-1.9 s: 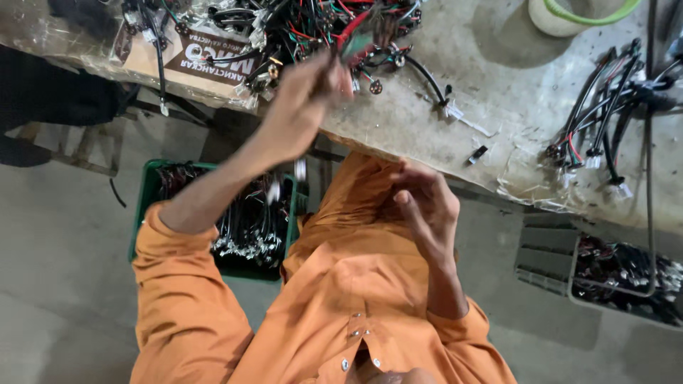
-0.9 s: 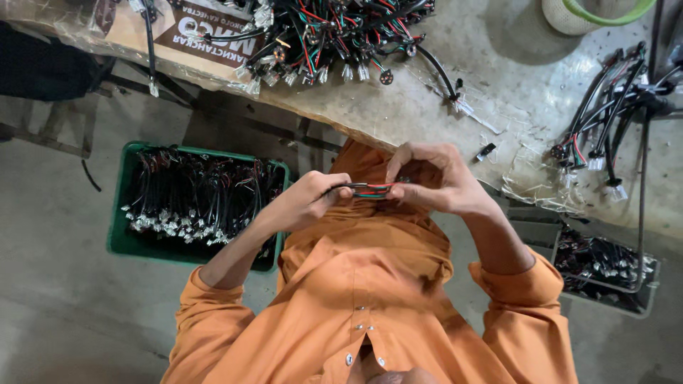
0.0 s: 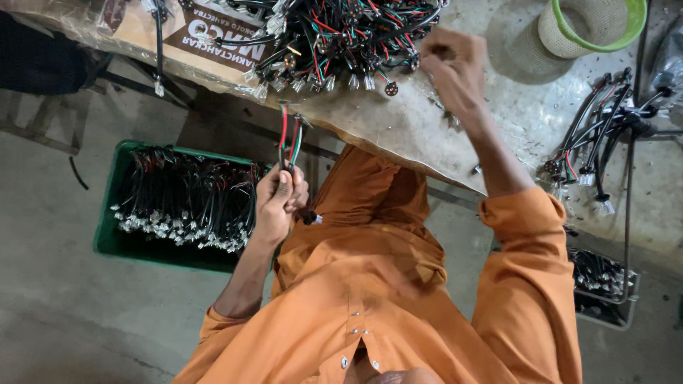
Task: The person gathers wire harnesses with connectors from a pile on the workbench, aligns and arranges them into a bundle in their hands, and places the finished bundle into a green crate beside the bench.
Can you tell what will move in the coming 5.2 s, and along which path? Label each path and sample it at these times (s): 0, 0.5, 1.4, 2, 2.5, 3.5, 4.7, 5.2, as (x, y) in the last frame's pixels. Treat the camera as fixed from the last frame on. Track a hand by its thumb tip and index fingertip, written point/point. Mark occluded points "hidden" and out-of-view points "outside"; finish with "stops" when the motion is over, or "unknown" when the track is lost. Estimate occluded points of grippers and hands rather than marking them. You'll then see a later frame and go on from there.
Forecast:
bundle of black wire harnesses: (289, 162) (308, 159) (284, 47) (253, 55) (190, 63) (296, 145) (367, 120) (339, 149)
left hand: (281, 174)/(296, 184) (305, 169)/(317, 181) (284, 20)/(286, 43) (243, 23)/(258, 47) (190, 69)/(204, 60) (301, 151)/(305, 151) (371, 126)/(368, 140) (340, 154)/(349, 163)
right hand: (423, 57)/(419, 55) (392, 57)/(412, 51) (442, 39)/(456, 39) (297, 64)/(295, 47) unknown

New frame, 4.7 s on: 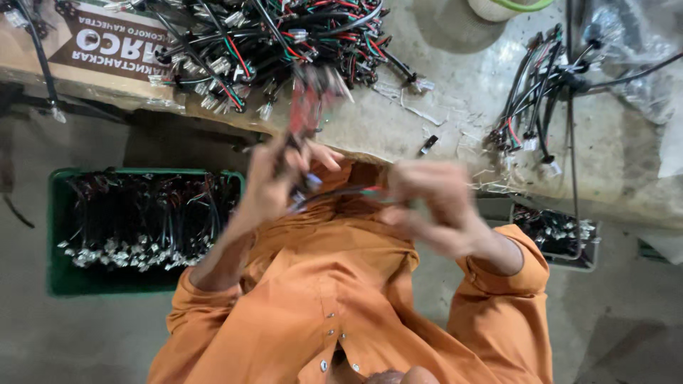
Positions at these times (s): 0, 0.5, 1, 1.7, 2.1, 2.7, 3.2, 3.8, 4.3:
bundle of black wire harnesses: (293, 144) (273, 177) (270, 198) (255, 165) (230, 157) (229, 162) (302, 200) (240, 191) (329, 223)
black wire harness with red and green leads: hidden hidden hidden (318, 184) (299, 168) (296, 167) hidden hidden hidden
left hand: (298, 152)/(301, 164) (275, 183)/(289, 188) (274, 214)/(277, 200) (262, 171)/(275, 179) (236, 159)/(249, 175) (235, 163)/(247, 177) (298, 197)/(302, 200) (243, 200)/(259, 201) (322, 240)/(323, 224)
right hand: (391, 215)/(409, 207) (364, 66)/(359, 46) (395, 128)/(382, 118) (370, 191)/(375, 182) (368, 174)/(342, 175) (363, 187)/(359, 168) (363, 195)/(368, 182) (381, 156)/(398, 158) (366, 252)/(367, 240)

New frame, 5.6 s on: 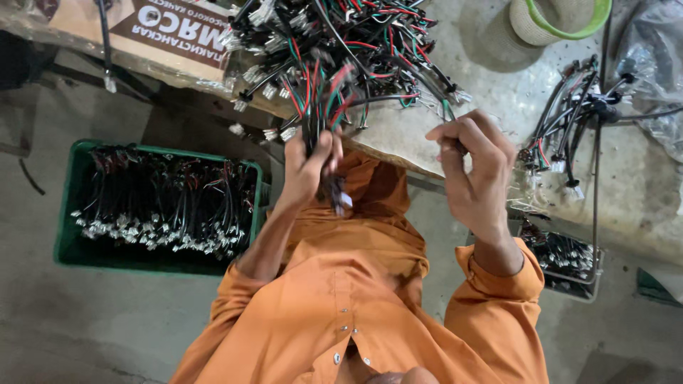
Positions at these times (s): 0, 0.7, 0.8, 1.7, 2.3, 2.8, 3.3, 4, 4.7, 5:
bundle of black wire harnesses: (318, 130) (351, 154) (344, 158) (302, 162) (308, 174) (300, 163) (278, 163) (280, 175) (313, 235) (349, 229)
left hand: (328, 136)/(337, 135) (353, 170)/(360, 176) (348, 166)/(355, 174) (315, 179)/(325, 164) (336, 193)/(331, 187) (320, 183)/(313, 175) (301, 168)/(296, 169) (304, 179)/(305, 180) (351, 219)/(360, 205) (352, 259)/(356, 237)
right hand: (451, 144)/(442, 136) (380, 138)/(388, 139) (380, 151)/(397, 140) (410, 154)/(411, 128) (411, 226)/(427, 208) (398, 140)/(391, 142) (431, 50)/(426, 46) (448, 131)/(443, 126) (397, 292)/(381, 271) (388, 271)/(395, 271)

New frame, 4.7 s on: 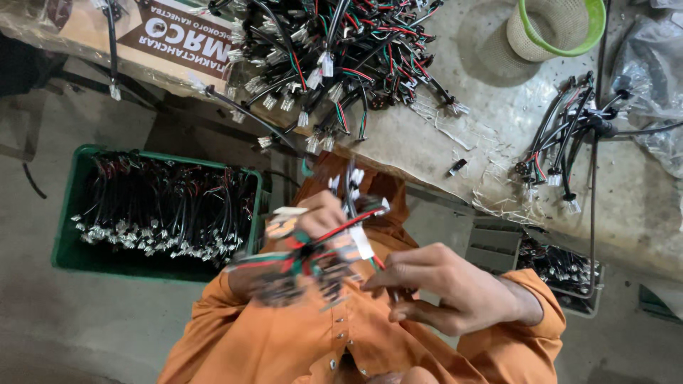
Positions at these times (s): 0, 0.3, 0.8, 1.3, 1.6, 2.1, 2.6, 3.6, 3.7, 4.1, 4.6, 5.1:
bundle of black wire harnesses: (309, 251) (346, 245) (266, 206) (265, 198) (336, 241) (303, 194) (335, 202) (285, 188) (280, 184) (236, 197) (334, 243) (248, 203)
black wire harness with red and green leads: hidden hidden hidden hidden (415, 119) (415, 119) (415, 119) (415, 119) (415, 119) (494, 148) (371, 255) hidden
black wire harness with red and green leads: hidden hidden hidden hidden hidden (367, 244) (369, 207) hidden hidden hidden hidden hidden
left hand: (348, 235)/(357, 220) (349, 276)/(353, 252) (285, 216)/(277, 213) (290, 196)/(296, 178) (341, 225)/(345, 217) (301, 190)/(314, 196) (350, 210)/(344, 211) (304, 188)/(308, 197) (296, 184)/(300, 193) (259, 197)/(267, 195) (344, 251)/(351, 237) (274, 206)/(272, 209)
right hand: (394, 313)/(378, 291) (385, 290)/(393, 290) (424, 62)/(423, 26) (472, 137)/(481, 141) (396, 295)/(392, 288) (431, 258)/(423, 241) (385, 207)/(402, 195) (493, 144)/(499, 139) (450, 155)/(461, 141) (539, 176)/(547, 182) (398, 274)/(408, 265) (341, 170)/(339, 148)

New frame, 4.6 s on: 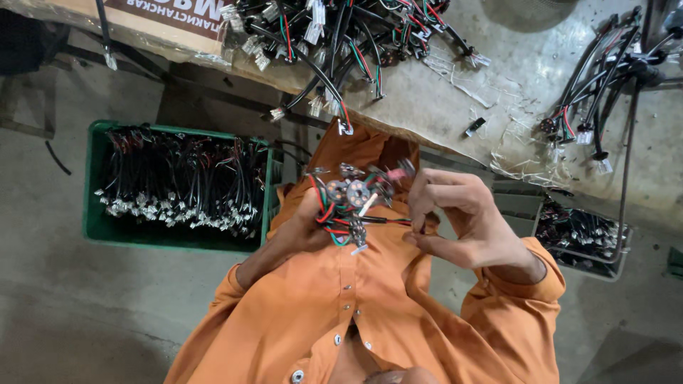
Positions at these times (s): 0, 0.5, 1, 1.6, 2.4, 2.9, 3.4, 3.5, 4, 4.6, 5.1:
bundle of black wire harnesses: (341, 208) (253, 171) (289, 196) (278, 163) (288, 166) (259, 164) (316, 205) (328, 195) (271, 167) (335, 201) (337, 193)
left hand: (353, 217)/(360, 202) (279, 172)/(277, 176) (311, 195)/(315, 182) (303, 173)/(297, 165) (309, 175)/(305, 177) (285, 171)/(282, 171) (315, 171)/(335, 169) (324, 187)/(338, 187) (296, 175)/(291, 175) (321, 196)/(332, 176) (353, 217)/(345, 193)
right hand: (407, 238)/(417, 228) (347, 132)/(344, 108) (367, 234)/(364, 227) (366, 29)/(355, 25) unknown

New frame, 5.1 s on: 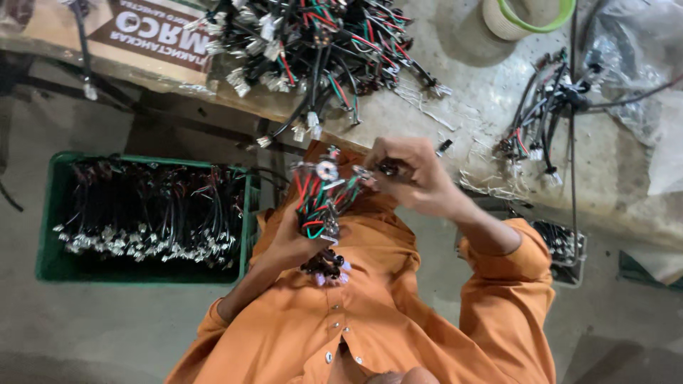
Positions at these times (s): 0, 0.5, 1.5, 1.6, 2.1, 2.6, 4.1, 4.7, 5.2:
bundle of black wire harnesses: (322, 211) (249, 190) (272, 213) (310, 223) (285, 206) (267, 192) (264, 182) (261, 178) (305, 205)
left hand: (337, 235)/(328, 213) (285, 189)/(278, 182) (301, 222)/(307, 206) (310, 215)/(322, 206) (293, 212)/(302, 208) (295, 209)/(287, 206) (299, 186)/(293, 183) (293, 182)/(287, 180) (320, 215)/(316, 198)
right hand: (368, 180)/(375, 174) (332, 50)/(322, 21) (428, 238)/(415, 233) (384, 234)/(376, 229) (348, 209)/(360, 227) outside (390, 90)/(392, 75) (578, 20)/(588, 28) (411, 149)/(407, 144)

